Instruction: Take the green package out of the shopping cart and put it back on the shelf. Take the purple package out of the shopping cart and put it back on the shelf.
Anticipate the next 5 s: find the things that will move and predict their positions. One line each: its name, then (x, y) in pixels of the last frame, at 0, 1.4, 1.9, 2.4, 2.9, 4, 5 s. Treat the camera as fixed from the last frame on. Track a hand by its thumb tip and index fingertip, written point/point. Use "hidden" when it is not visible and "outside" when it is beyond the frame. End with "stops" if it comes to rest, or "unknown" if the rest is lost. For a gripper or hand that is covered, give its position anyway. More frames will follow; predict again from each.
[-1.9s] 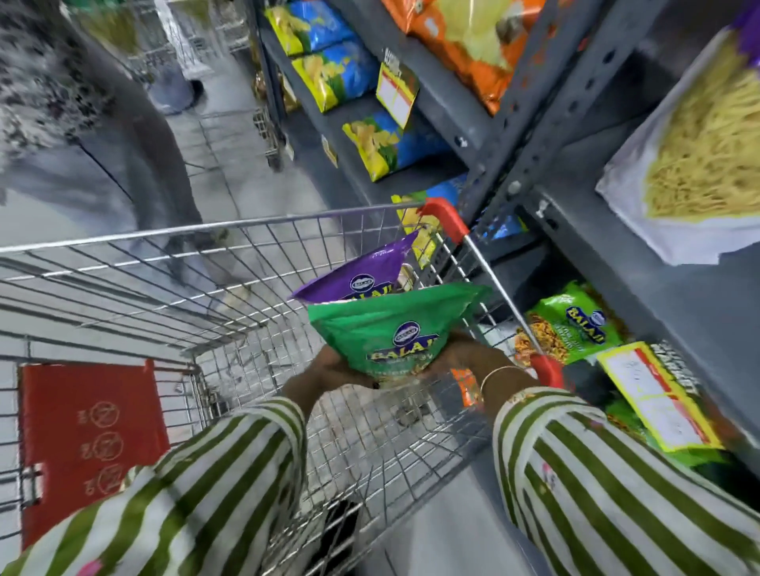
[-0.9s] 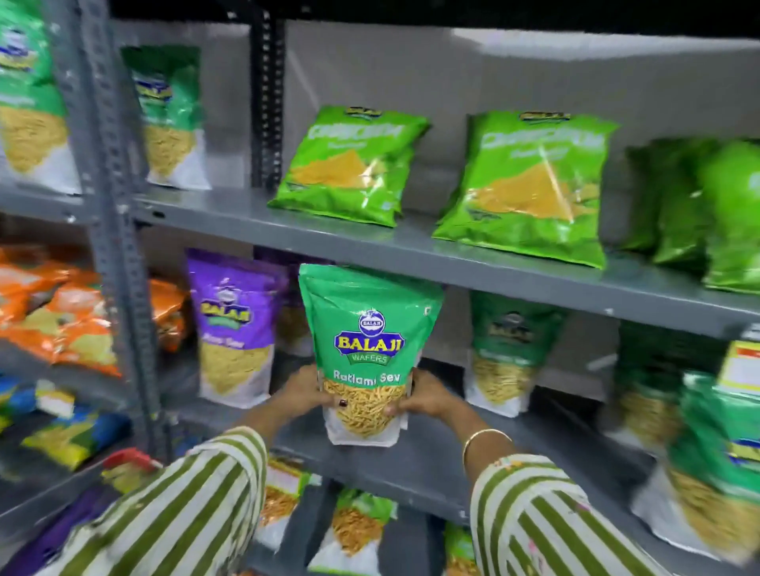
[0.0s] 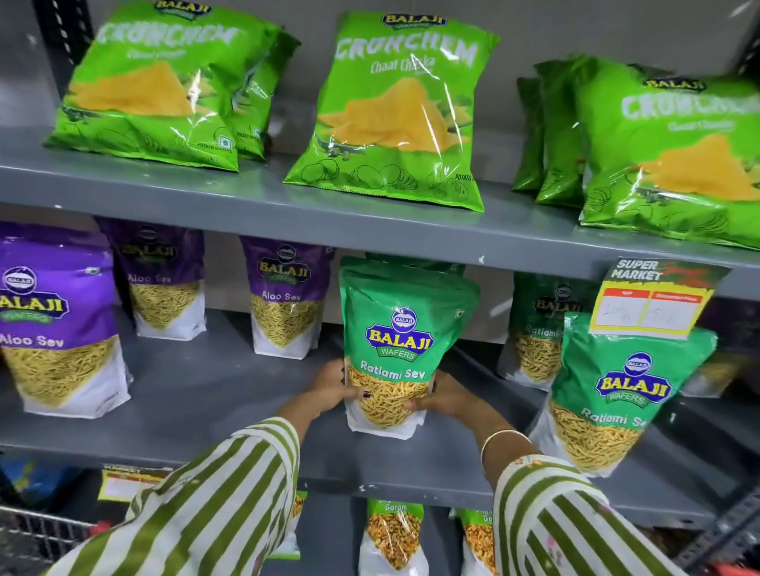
purple Balaji Aloo Sev package: hidden outside outside outside (37, 370) (261, 345) (248, 348)
left hand: (362, 398)/(358, 373) outside outside outside (17, 481)/(26, 419) (230, 414)/(215, 381) (215, 438)/(193, 404)
right hand: (408, 414)/(404, 384) outside outside outside (66, 450)/(111, 382) (238, 416)/(280, 377) (260, 421)/(300, 394)

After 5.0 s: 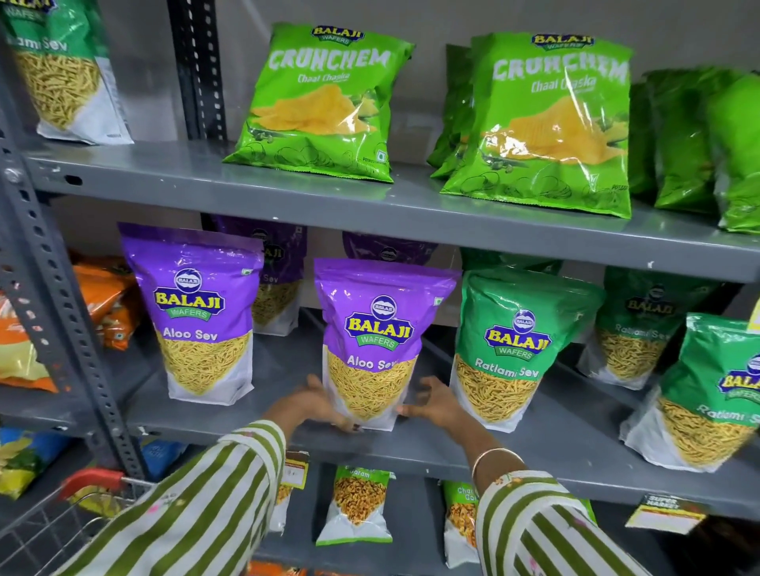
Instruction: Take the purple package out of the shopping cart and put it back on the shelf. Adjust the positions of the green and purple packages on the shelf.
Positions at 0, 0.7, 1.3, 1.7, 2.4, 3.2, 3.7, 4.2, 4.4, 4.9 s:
green Balaji Ratlami Sev package: (513, 350) (526, 351) (569, 369) (559, 367) (548, 368) (548, 368) (548, 368) (548, 368) (548, 368) (536, 366)
green Balaji Ratlami Sev package: (707, 398) (707, 398) (707, 398) (707, 398) (707, 398) (687, 393) (697, 397) (718, 405) stops
left hand: (352, 425)/(320, 394) (517, 416)/(473, 384) (560, 427)/(505, 389) (532, 420)/(504, 386) (524, 468)/(497, 474) (687, 451)/(651, 430) (684, 454)/(651, 434) (664, 455)/(644, 456) (555, 441)/(550, 458) (525, 429)/(501, 406)
right hand: (390, 412)/(413, 388) (522, 416)/(521, 382) (604, 325)/(596, 317) (574, 401)/(567, 374) (637, 478)/(649, 489) (720, 464)/(718, 444) (722, 463)/(725, 444) (714, 497)/(747, 519) (613, 443)/(620, 437) (548, 429)/(553, 399)

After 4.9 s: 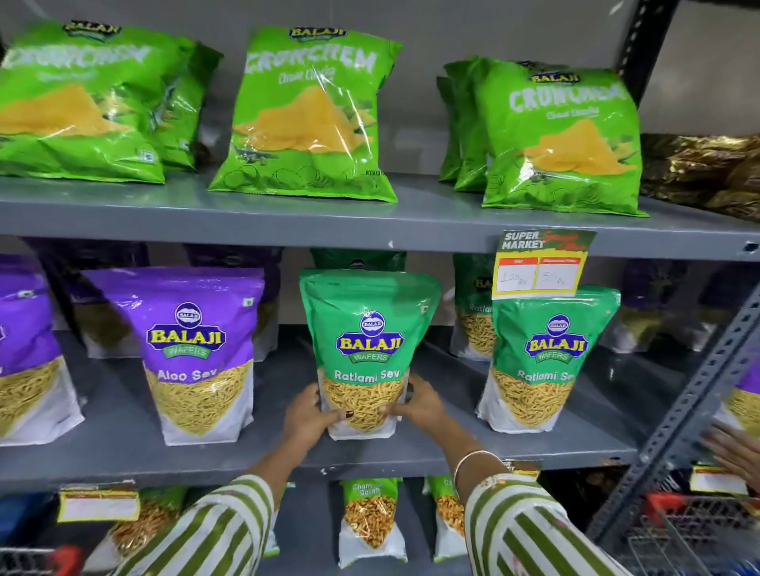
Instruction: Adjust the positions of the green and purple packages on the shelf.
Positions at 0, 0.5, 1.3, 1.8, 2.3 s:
green Balaji Ratlami Sev package: (367, 354) (387, 357) stops
purple Balaji Aloo Sev package: (190, 353) (190, 353) (216, 353) (209, 349) (209, 349)
left hand: (355, 417)/(335, 398) (317, 427)/(311, 419) (180, 423)/(167, 399) (108, 420)/(63, 408) outside
right hand: (380, 414)/(395, 383) (379, 447)/(402, 455) (202, 413)/(247, 382) (172, 459)/(205, 464) (23, 402)/(91, 361)

